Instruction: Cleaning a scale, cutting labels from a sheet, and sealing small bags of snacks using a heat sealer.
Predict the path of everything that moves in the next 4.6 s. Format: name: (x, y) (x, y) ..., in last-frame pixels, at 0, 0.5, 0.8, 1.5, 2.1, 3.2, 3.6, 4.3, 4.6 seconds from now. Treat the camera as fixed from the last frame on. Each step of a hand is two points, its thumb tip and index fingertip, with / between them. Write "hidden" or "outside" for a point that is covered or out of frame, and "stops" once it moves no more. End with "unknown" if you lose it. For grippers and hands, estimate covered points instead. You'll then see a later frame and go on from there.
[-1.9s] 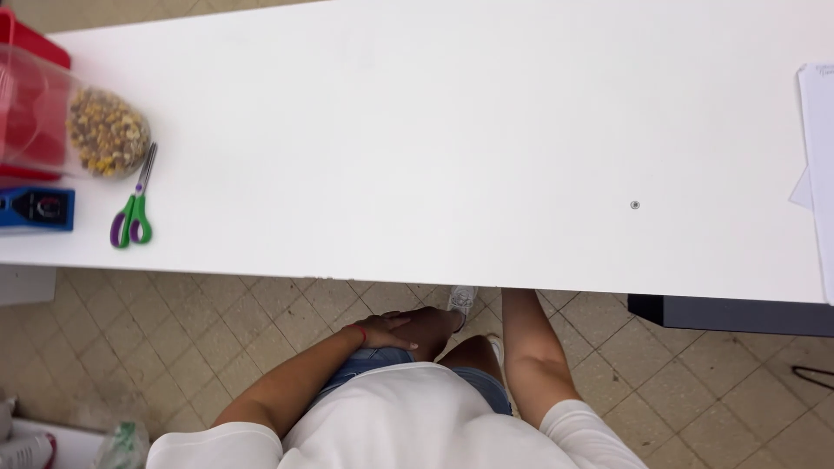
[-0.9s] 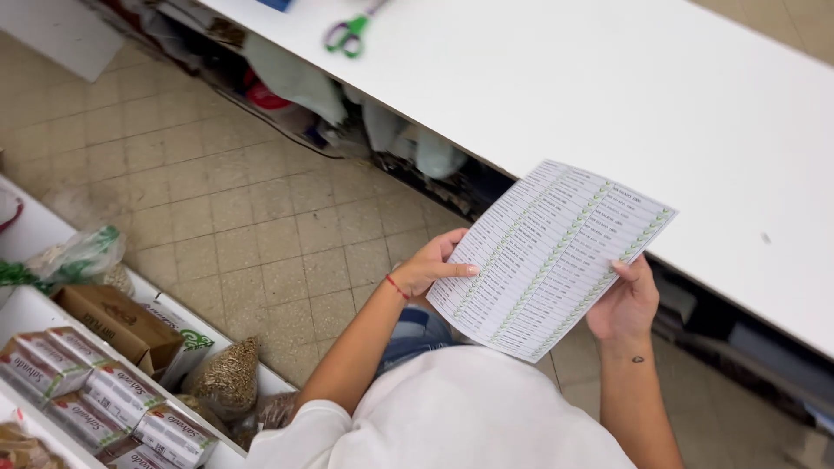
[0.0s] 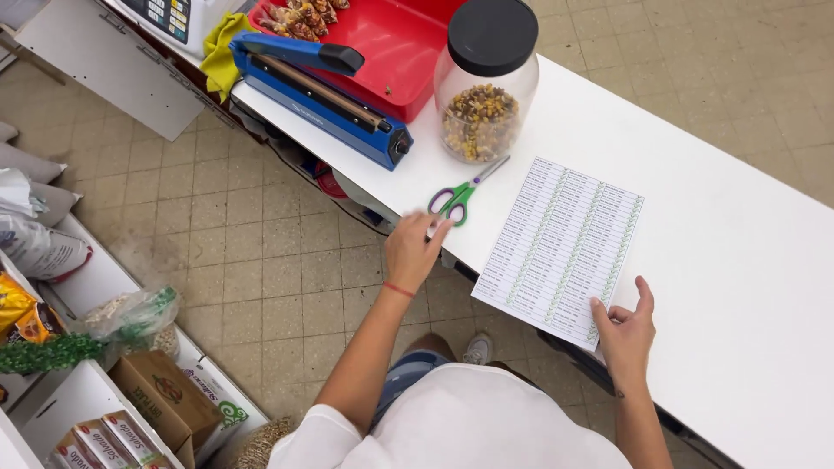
green and purple scissors: (464, 193) (468, 197) (484, 274) (502, 353) (489, 352) (483, 338) (482, 339) (482, 328) (481, 328)
large printed label sheet: (563, 251) (550, 239) (550, 239) (550, 239) (547, 243) (544, 244) (542, 246) (545, 260) (544, 261)
left hand: (453, 222)/(441, 224) (459, 224)/(447, 201) (483, 288)/(480, 272) (483, 317)/(486, 317) (494, 293)/(491, 289) (491, 295)/(488, 289) (489, 294)/(485, 288) (487, 309)/(482, 304) (484, 308)/(482, 303)
right hand: (598, 304)/(640, 283) (572, 315)/(589, 302) (462, 315)/(474, 298) (465, 368)/(485, 347) (477, 359)/(466, 349) (468, 340)/(463, 338) (461, 342)/(460, 340) (464, 326)/(458, 326) (462, 327)/(456, 328)

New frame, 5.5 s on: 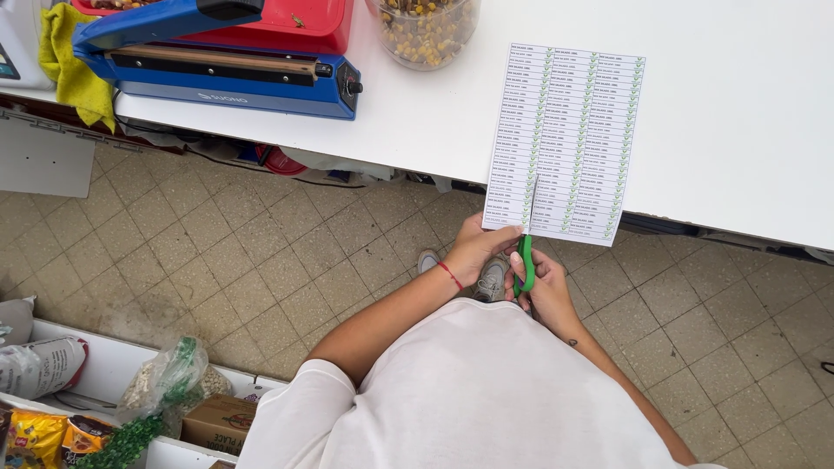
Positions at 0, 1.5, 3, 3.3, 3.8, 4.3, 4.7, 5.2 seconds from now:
green and purple scissors: (526, 241) (526, 241) (528, 252) (533, 250) (532, 246) (528, 254) (528, 234) (552, 195)
large printed label sheet: (564, 143) (565, 144) (556, 148) (561, 154) (560, 154) (555, 152) (538, 145) (551, 144)
left hand: (527, 228)/(518, 218) (497, 204)/(495, 202) (502, 183)/(498, 187) (505, 189)/(502, 190) (504, 191)/(501, 191) (500, 191)/(496, 191) (503, 185)/(498, 187) (491, 179)/(501, 175)
right hand: (512, 253)/(506, 255) (512, 254)/(506, 252) (514, 264)/(510, 261) (520, 256)/(513, 254) (519, 254)/(511, 255) (513, 253)/(506, 252) (531, 249)/(514, 255) (571, 212)/(545, 229)

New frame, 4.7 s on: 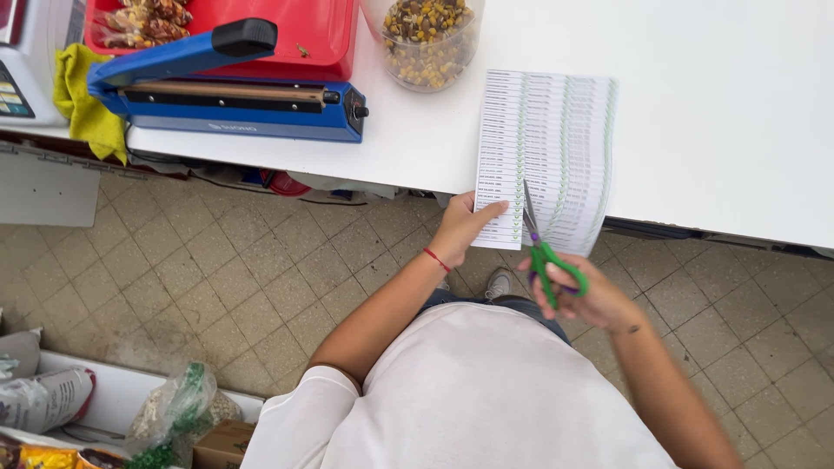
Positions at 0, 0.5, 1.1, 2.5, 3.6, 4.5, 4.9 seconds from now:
green and purple scissors: (540, 248) (561, 208) (564, 195) (552, 199) (544, 192) (525, 121) (479, 148)
large printed label sheet: (545, 160) (561, 169) (568, 153) (570, 162) (571, 154) (605, 71) (605, 71)
small block of printed labels: hidden hidden hidden hidden (493, 203) (494, 184) (410, 170)
left hand: (511, 200)/(506, 202) (500, 195)/(508, 190) (506, 188)/(511, 184) (507, 195)/(514, 189) (508, 194)/(515, 187) (495, 188)/(496, 166) (422, 179)/(414, 168)
right hand: (544, 263)/(526, 268) (582, 225)/(555, 241) (582, 210)/(561, 227) (567, 218)/(548, 226) (557, 212)/(541, 219) (500, 164)/(504, 122) (439, 186)/(453, 153)

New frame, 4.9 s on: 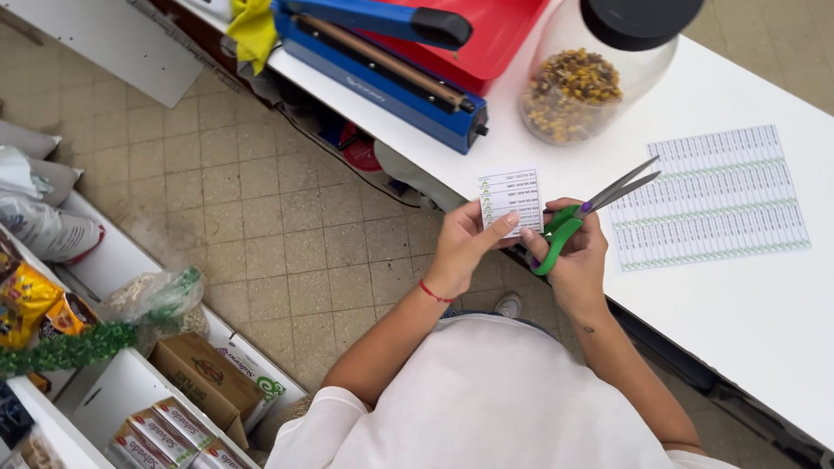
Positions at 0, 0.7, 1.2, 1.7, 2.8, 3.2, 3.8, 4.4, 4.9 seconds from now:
green and purple scissors: (581, 214) (518, 289) (517, 287) (531, 286) (555, 288) (598, 276) (610, 256) (606, 248) (609, 241)
small block of printed labels: (511, 203) (496, 214) (498, 215) (516, 239) (530, 226) (560, 218) (578, 204) (576, 212) (586, 202)
left hand: (522, 215)/(516, 203) (507, 224)/(504, 213) (506, 230)/(505, 215) (521, 254)/(520, 240) (539, 223)/(528, 216) (574, 219)/(563, 212) (589, 201)/(579, 197) (588, 208)/(582, 204) (590, 198)/(582, 190)
right hand: (528, 228)/(554, 207) (488, 313)/(495, 283) (485, 310)/(493, 289) (494, 301)/(504, 280) (532, 323)/(527, 293) (579, 315)/(575, 284) (590, 292)/(589, 272) (581, 276)/(582, 258) (583, 260)/(586, 257)

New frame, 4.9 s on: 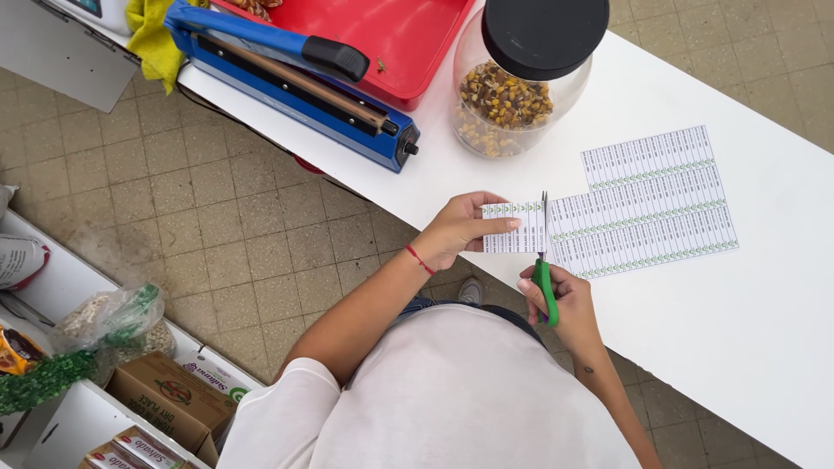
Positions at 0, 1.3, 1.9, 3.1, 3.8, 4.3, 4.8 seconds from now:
green and purple scissors: (542, 262) (478, 271) (455, 271) (461, 239) stops
small block of printed labels: (513, 227) (431, 223) (414, 223) (429, 201) stops
left hand: (516, 226)/(511, 213) (434, 216)/(423, 214) (417, 217)/(407, 214) (431, 197)/(428, 195) (430, 194)/(426, 192) stops
right hand: (517, 284)/(521, 278) (462, 304)/(462, 289) (434, 301)/(439, 292) (446, 255)/(447, 264) (442, 268)/(444, 268) stops

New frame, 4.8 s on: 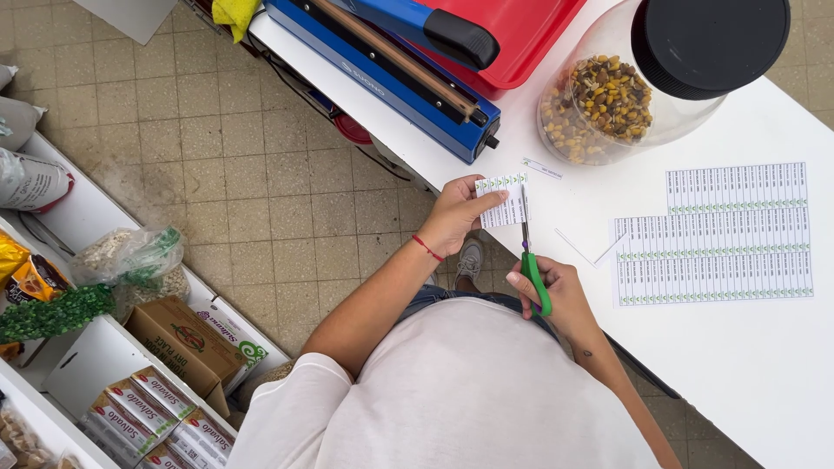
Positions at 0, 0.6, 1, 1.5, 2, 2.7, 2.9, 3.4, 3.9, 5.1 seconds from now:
left hand: (509, 195)/(502, 192) (518, 208)/(511, 205) (511, 196)/(504, 195) (508, 186)/(502, 184) (513, 190)/(507, 188) (517, 197)/(512, 192) (524, 204)/(518, 199) (522, 200)/(517, 200) (504, 184)/(500, 190) (514, 192)/(509, 196)

